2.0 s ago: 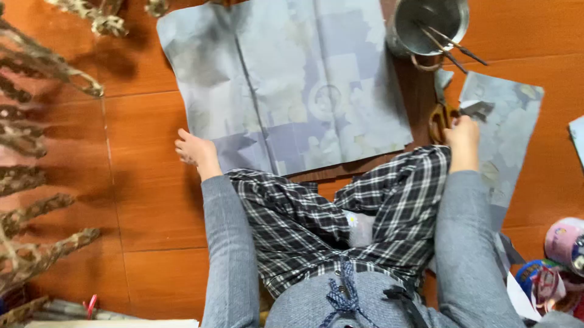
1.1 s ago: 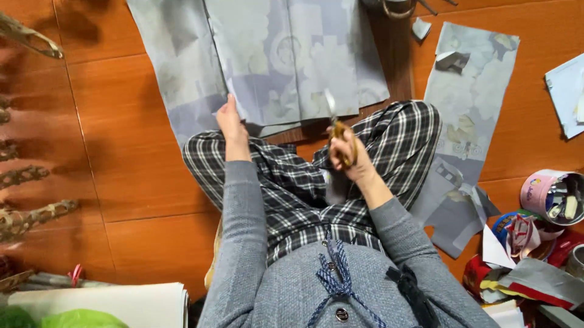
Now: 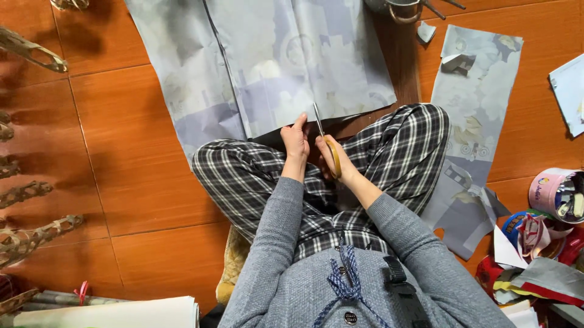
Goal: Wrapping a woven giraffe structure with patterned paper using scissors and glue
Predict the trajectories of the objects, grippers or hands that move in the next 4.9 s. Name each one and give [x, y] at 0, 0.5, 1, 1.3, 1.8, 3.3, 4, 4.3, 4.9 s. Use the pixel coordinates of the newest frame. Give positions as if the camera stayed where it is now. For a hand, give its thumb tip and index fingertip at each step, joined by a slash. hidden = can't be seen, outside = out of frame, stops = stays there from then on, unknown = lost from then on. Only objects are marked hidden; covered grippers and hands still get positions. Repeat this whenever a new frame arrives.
yellow-handled scissors: [327, 144] [325, 140] [322, 130] [324, 121] [315, 112] [306, 61] [303, 50] [306, 38] [309, 16]
square grey leaf-patterned paper: [269, 64] [266, 62] [264, 62] [267, 59] [262, 54] [253, 45] [258, 48] [262, 49] [265, 48]
left hand: [306, 114]/[297, 116] [307, 111]/[299, 114] [307, 113]/[295, 114] [308, 116]/[296, 117] [306, 118]/[295, 119] [294, 117]/[281, 118] [294, 121]/[284, 120] stops
right hand: [317, 137]/[314, 145] [317, 129]/[313, 141] [311, 122]/[310, 132] [315, 109]/[310, 126] [307, 100]/[308, 115] [288, 38]/[295, 60] [293, 38]/[300, 58] [294, 27]/[301, 49] outside/[296, 8]

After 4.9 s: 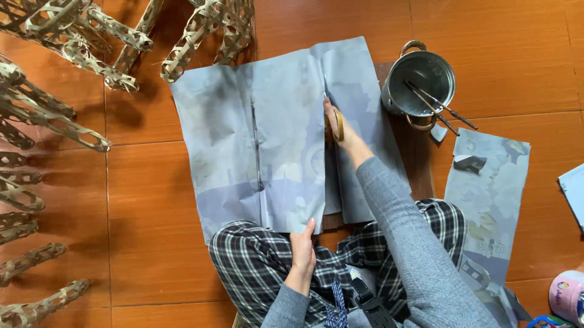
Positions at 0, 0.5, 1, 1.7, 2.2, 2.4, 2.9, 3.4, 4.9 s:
yellow-handled scissors: [333, 117] [328, 99] [325, 89] [323, 88] [386, 165] [366, 236] [341, 227] [337, 224] [324, 201]
square grey leaf-patterned paper: [290, 141] [290, 143] [289, 141] [289, 140] [288, 116] [296, 136] [292, 141] [297, 145] [343, 157]
left hand: [312, 214]/[302, 209] [315, 218]/[302, 209] [317, 216]/[304, 206] [316, 212]/[308, 209] [238, 189]/[228, 182] [228, 182]/[223, 180] [278, 175]/[274, 179] [298, 172]/[296, 180] [314, 189]/[312, 199]
right hand: [325, 97]/[321, 107] [318, 89]/[323, 104] [313, 80]/[322, 95] [311, 91]/[312, 90] [374, 158]/[371, 177] [355, 230]/[355, 235] [336, 218]/[327, 224] [331, 218]/[323, 222] [313, 192]/[312, 202]

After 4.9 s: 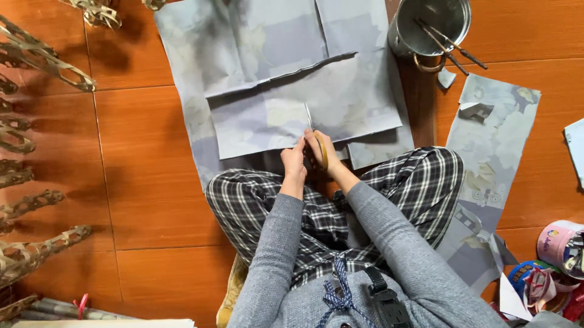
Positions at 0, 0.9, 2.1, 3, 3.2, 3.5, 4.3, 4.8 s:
yellow-handled scissors: [316, 141] [309, 112] [384, 88] [428, 110] stops
long grey patterned paper strip: [356, 36] [356, 36] [356, 36] [356, 36] [356, 36] [358, 78] [107, 228] [138, 238]
square grey leaf-patterned paper: [338, 100] [348, 100] [337, 100] [342, 109] [482, 100] [485, 168] stops
square grey floral paper: hidden [259, 124] [338, 103] [346, 116] [483, 106] hidden hidden hidden
left hand: [307, 134]/[305, 145] [306, 138]/[305, 146] [310, 120]/[298, 117] [329, 117]/[328, 111] [330, 135]/[327, 135] [356, 142]/[341, 134] [175, 219]/[171, 206] [221, 232]/[211, 227]
right hand: [304, 132]/[304, 144] [300, 103]/[304, 115] [381, 101]/[385, 84] [380, 119]/[375, 105] [470, 161]/[481, 158] [476, 188]/[493, 202] [400, 136]/[399, 128] [392, 108]/[405, 98]

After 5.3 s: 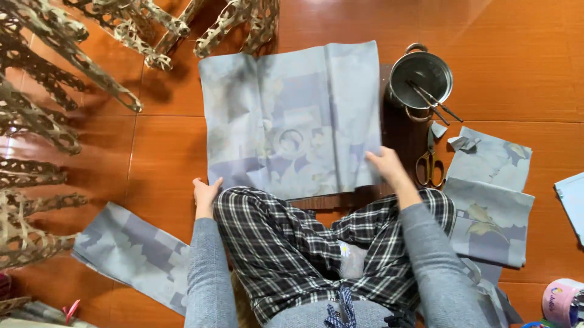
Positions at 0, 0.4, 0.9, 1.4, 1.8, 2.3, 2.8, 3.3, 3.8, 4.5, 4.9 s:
large grey patterned paper sheet: [292, 123] [266, 126] [282, 120] [329, 118] [330, 113] [428, 160] hidden hidden hidden hidden hidden
square grey leaf-patterned paper: [489, 221] [489, 221] [489, 221] [489, 221] [489, 221] [489, 221] [489, 221] [489, 221] [489, 221] [489, 221] [495, 208]
left hand: [223, 177]/[200, 178] [222, 179]/[212, 179] [222, 168]/[222, 164] [320, 166]/[321, 151] [308, 167]/[299, 151] [292, 153]/[292, 153] [296, 163]/[292, 160] [302, 175]/[302, 168] [302, 180]/[301, 174] [306, 183]/[305, 176] [307, 184]/[305, 178]
right hand: [363, 154]/[366, 152] [323, 160]/[324, 153] [332, 167]/[333, 162] [340, 170]/[344, 170] [331, 167]/[345, 159] [447, 220]/[448, 204] outside [436, 268]/[437, 271] [435, 277]/[431, 277] [446, 231]/[453, 230] [453, 184]/[450, 181]

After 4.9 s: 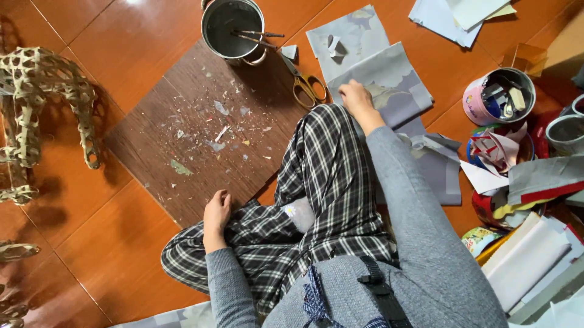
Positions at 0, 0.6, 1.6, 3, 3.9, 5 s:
pair of wooden glue brushes: [257, 37] [257, 37] [257, 37] [240, 136] [236, 204] [245, 148]
square grey leaf-patterned paper: [381, 87] [384, 86] [216, 163] [216, 150] [220, 146] [217, 144]
left hand: [230, 195]/[227, 191] [230, 196]/[227, 191] [225, 180]/[223, 172] [229, 181]/[223, 178] [223, 177]/[229, 175] [229, 178]/[225, 174]
right hand: [341, 94]/[338, 92] [346, 84]/[344, 82] [237, 195]/[236, 193] [263, 158]/[259, 149] [266, 222]/[252, 207] [266, 156]/[271, 154]

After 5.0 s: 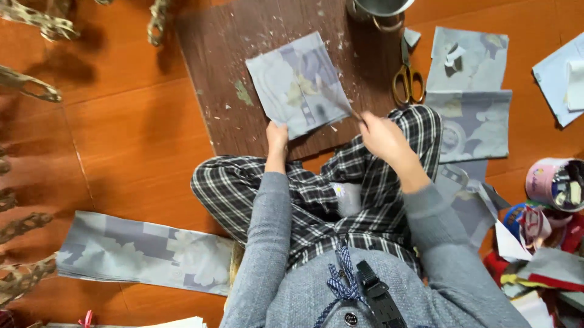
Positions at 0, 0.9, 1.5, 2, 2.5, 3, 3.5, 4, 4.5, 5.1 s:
pair of wooden glue brushes: [341, 104] [386, 8] [341, 96] [288, 90] [307, 89] [358, 72] [395, 17] [383, 16] stops
square grey leaf-patterned paper: [298, 85] [310, 91] [304, 89] [308, 88] [307, 85] [309, 86] [309, 94] [290, 98] [283, 91] [285, 104]
woven bamboo giraffe frame: [152, 18] [152, 18] [152, 18] [152, 18] [152, 18] [152, 18] [152, 18] [152, 18] outside outside
left hand: [287, 124]/[282, 119] [288, 125]/[288, 120] [290, 125]/[285, 125] [293, 125]/[289, 126] [292, 123]/[289, 126] [292, 123]/[289, 125] [295, 121]/[292, 127] [254, 89]/[253, 93] outside outside
right hand: [361, 123]/[363, 123] [402, 19]/[397, 21] [358, 116]/[354, 118] [303, 113]/[299, 106] [325, 107]/[321, 100] [373, 90]/[371, 85] [403, 37]/[415, 6] [322, 105]/[320, 103] [325, 103]/[321, 100] [320, 121]/[315, 120]

